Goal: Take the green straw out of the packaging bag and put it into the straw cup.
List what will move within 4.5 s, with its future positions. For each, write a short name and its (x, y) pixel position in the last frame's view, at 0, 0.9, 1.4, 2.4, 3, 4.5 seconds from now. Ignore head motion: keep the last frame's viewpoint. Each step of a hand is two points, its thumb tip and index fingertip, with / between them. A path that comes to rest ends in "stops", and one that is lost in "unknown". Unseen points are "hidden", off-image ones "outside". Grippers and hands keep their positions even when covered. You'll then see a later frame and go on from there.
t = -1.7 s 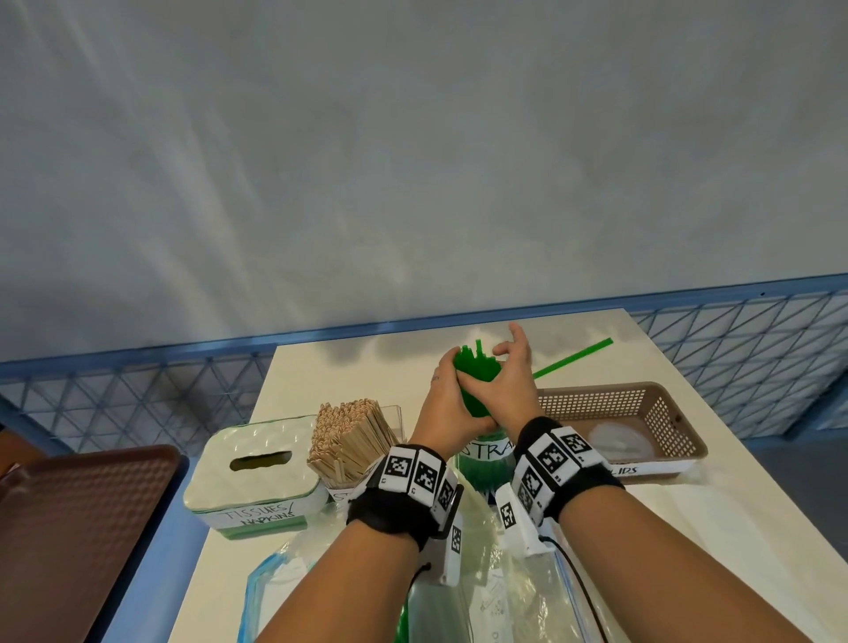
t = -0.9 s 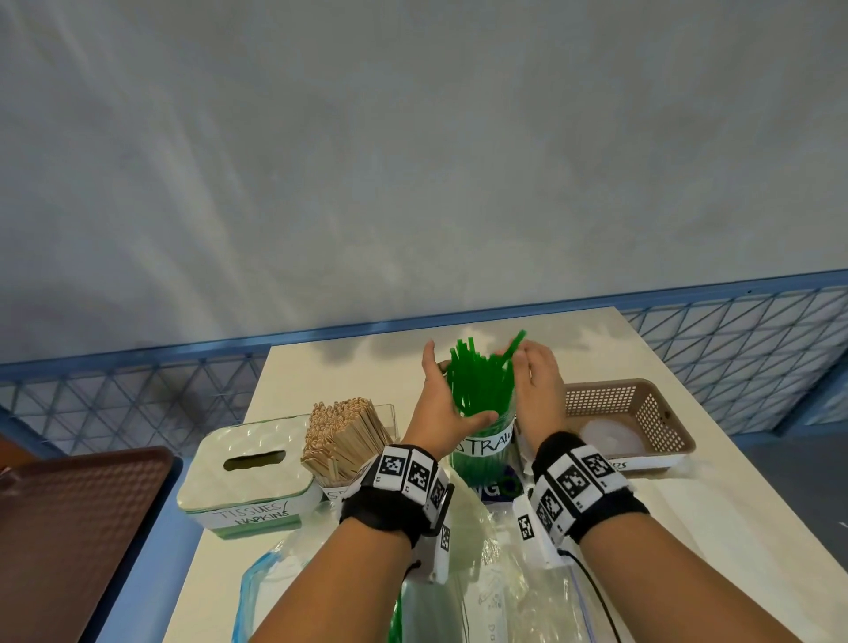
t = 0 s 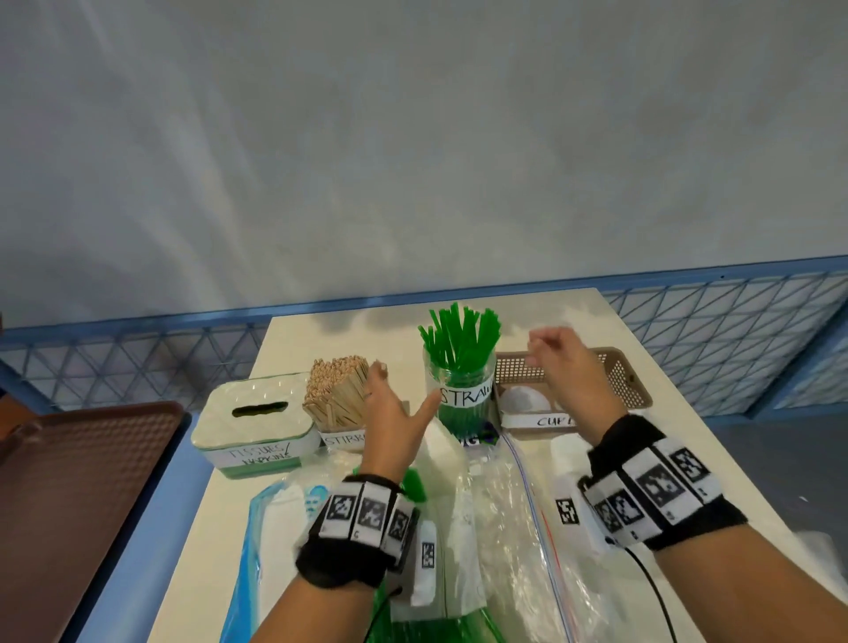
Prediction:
bunch of green straws: hidden (442, 554) (397, 538) (412, 514) (400, 509) (432, 438)
bunch of green straws: hidden (386, 562) (345, 547) (355, 507) (339, 498) (203, 410)
clear zip bag with white label: (484, 550) (441, 511) (418, 482) (448, 470) (440, 469) (310, 370)
left hand: (440, 392)/(380, 357) (360, 524)/(365, 536) (324, 500)/(340, 512) (400, 566)/(378, 520) (378, 567)/(359, 512) (264, 418)/(247, 419)
right hand: (534, 335)/(527, 334) (509, 491)/(468, 497) (424, 570)/(420, 526) (386, 630)/(380, 633) (363, 592)/(361, 562) (410, 495)/(419, 477)

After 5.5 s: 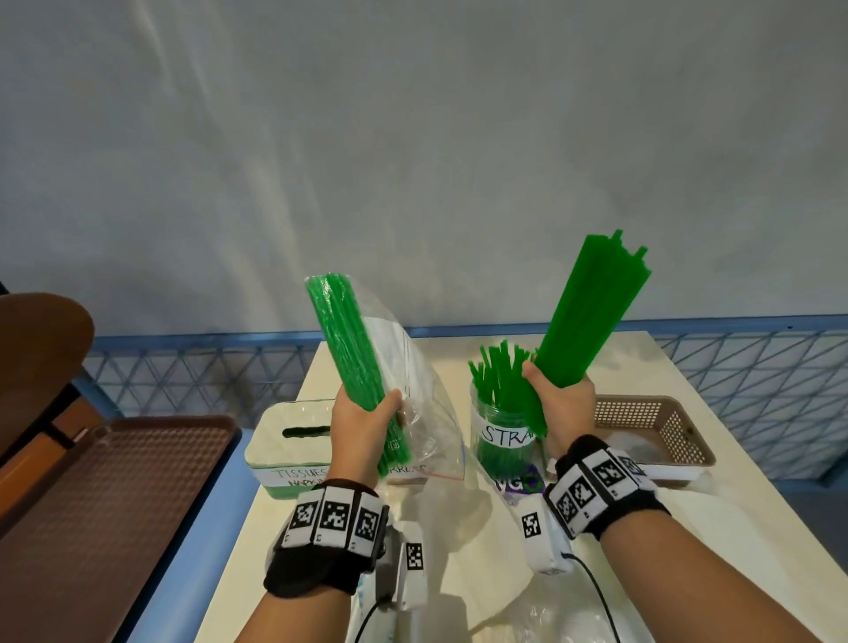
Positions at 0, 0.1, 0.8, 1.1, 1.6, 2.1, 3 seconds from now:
bunch of green straws: (576, 334) (578, 320) (534, 330) (539, 338) (535, 350) (521, 371) hidden
bunch of green straws: (359, 373) (363, 370) (379, 379) (375, 381) (372, 383) (376, 387) (370, 376)
left hand: (399, 391)/(386, 382) (403, 389)/(390, 378) (414, 397)/(398, 385) (410, 398)/(396, 387) (407, 401)/(395, 390) (411, 406)/(397, 395) (402, 405)/(389, 391)
right hand: (519, 363)/(535, 359) (515, 352)/(531, 350) (493, 348)/(517, 335) (498, 352)/(517, 342) (489, 353)/(521, 348) (504, 350)/(512, 345) (489, 356)/(485, 347)

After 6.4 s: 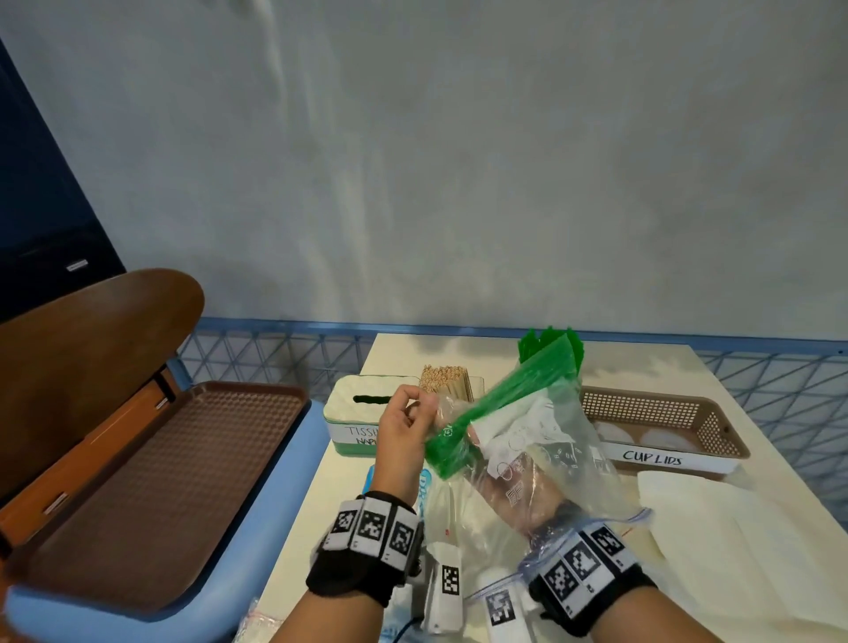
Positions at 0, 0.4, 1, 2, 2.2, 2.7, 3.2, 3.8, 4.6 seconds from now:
bunch of green straws: (506, 398) hidden hidden (537, 416) (587, 386) (561, 403) (539, 394) (650, 319) (589, 333)
clear zip bag with white label: (527, 451) (514, 463) (513, 440) (392, 390) (452, 487) (489, 547) stops
left hand: (433, 395)/(433, 407) (406, 393)/(405, 408) (383, 383)/(383, 397) (324, 400)/(333, 409) (390, 452)/(395, 458) (468, 403)/(412, 365) (557, 339)/(547, 338) (572, 378)/(505, 322) (560, 391)/(542, 344)

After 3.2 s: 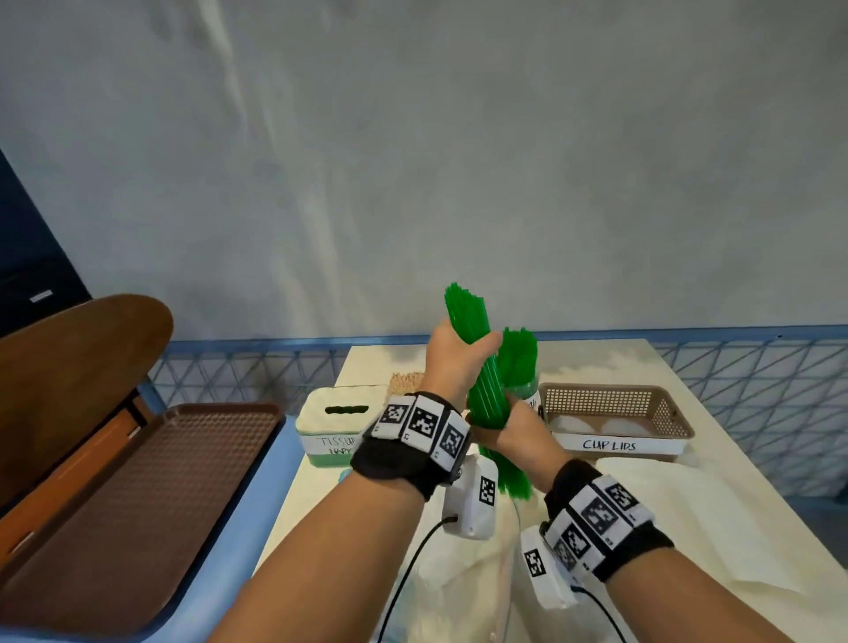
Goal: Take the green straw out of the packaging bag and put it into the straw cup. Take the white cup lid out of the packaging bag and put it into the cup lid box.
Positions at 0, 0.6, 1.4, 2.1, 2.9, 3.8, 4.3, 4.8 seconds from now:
bunch of green straws: (486, 388) (588, 314) (542, 332) (521, 329) (510, 361) hidden hidden hidden
clear zip bag with white label: (457, 563) (457, 563) (457, 563) (457, 563) (457, 563) (457, 563) (433, 558) (446, 511)
left hand: (500, 337)/(490, 336) (525, 373)/(464, 326) (519, 388)/(501, 344) (525, 368)/(510, 330) (514, 381)/(495, 334) (451, 411)/(426, 372) (373, 498)/(356, 503) (360, 443)/(362, 460)
right hand: (453, 430)/(463, 402) (556, 304)/(570, 302) (510, 337)/(531, 328) (488, 352)/(519, 312) (489, 361)/(526, 324) (482, 417)/(500, 391) (484, 530)/(496, 484) (518, 462)/(538, 434)

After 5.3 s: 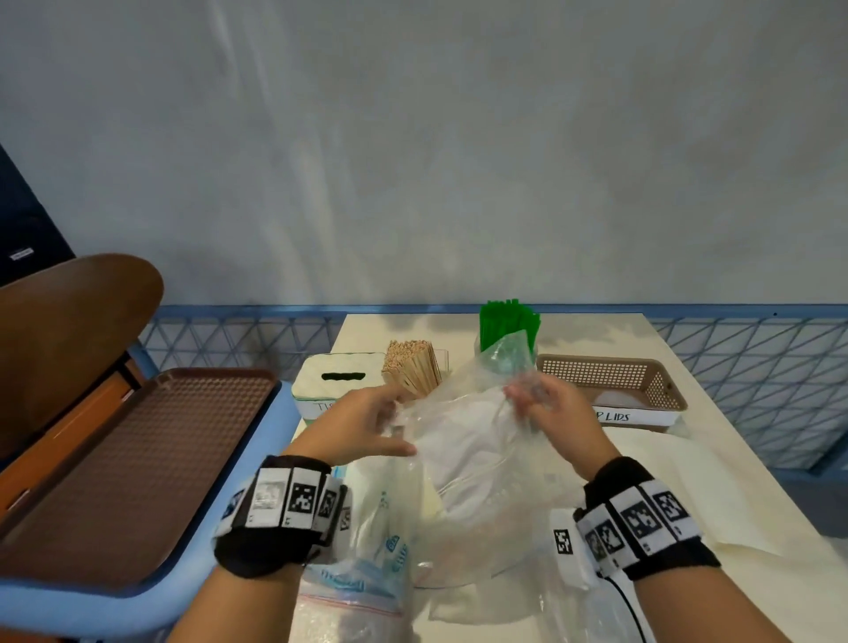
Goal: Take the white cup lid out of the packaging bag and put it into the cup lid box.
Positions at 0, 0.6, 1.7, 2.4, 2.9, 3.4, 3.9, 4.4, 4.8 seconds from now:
clear zip bag with white label: (470, 457) (452, 416) (306, 622) outside outside outside outside outside outside
clear zip bag of white cup lids: (590, 583) (590, 583) (590, 583) (590, 583) (590, 583) (590, 583) (590, 583) (588, 612) (599, 600)
left hand: (419, 446)/(409, 417) (391, 406)/(395, 388) (194, 590)/(170, 631) (201, 640)/(172, 635) (275, 634)/(268, 584) (288, 641)/(289, 571) (278, 641)/(268, 580) (498, 576)/(480, 563) (592, 586)/(573, 597)
right hand: (505, 388)/(501, 388) (505, 432)/(502, 391) (400, 608)/outside (376, 611)/(406, 576) outside/(298, 609) outside/(324, 584) outside/(362, 584) (568, 563)/(584, 521) (596, 588)/(619, 551)

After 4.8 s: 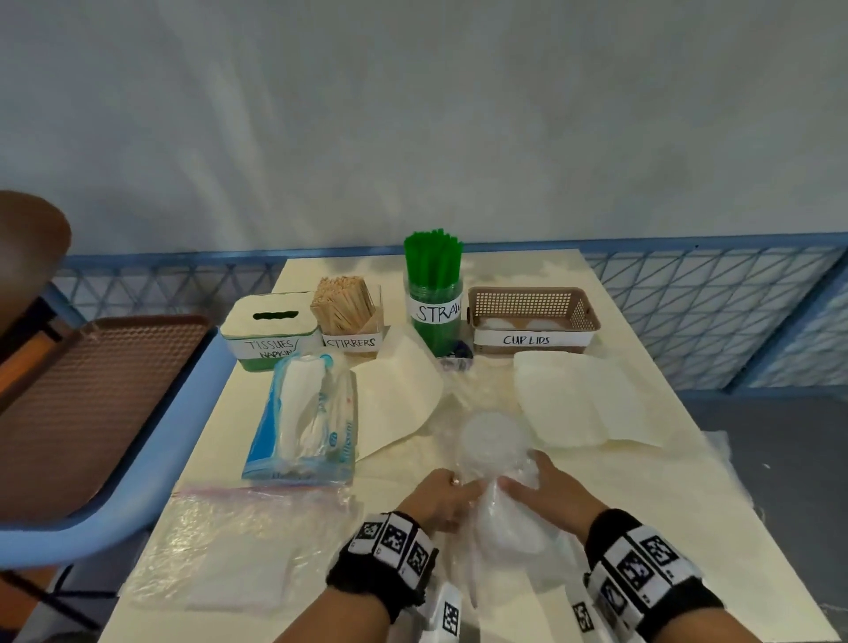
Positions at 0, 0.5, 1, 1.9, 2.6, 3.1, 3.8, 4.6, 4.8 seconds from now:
clear zip bag of white cup lids: (501, 488) (492, 454) (488, 454) (481, 451) (480, 458) (492, 444) (478, 455) (483, 450) (484, 450)
left hand: (493, 477)/(481, 490) (488, 430)/(475, 441) (469, 408)/(463, 415) (466, 392)/(470, 397) (466, 408)/(463, 408) (499, 464)/(486, 454) (466, 396)/(460, 420) (470, 396)/(467, 421) (473, 399)/(473, 423)
right hand: (497, 478)/(524, 449) (498, 424)/(502, 442) (491, 450)/(514, 413) (482, 399)/(482, 407) (492, 401)/(491, 402) (503, 382)/(498, 391) (476, 410)/(475, 422) (478, 392)/(471, 399) (482, 387)/(469, 392)

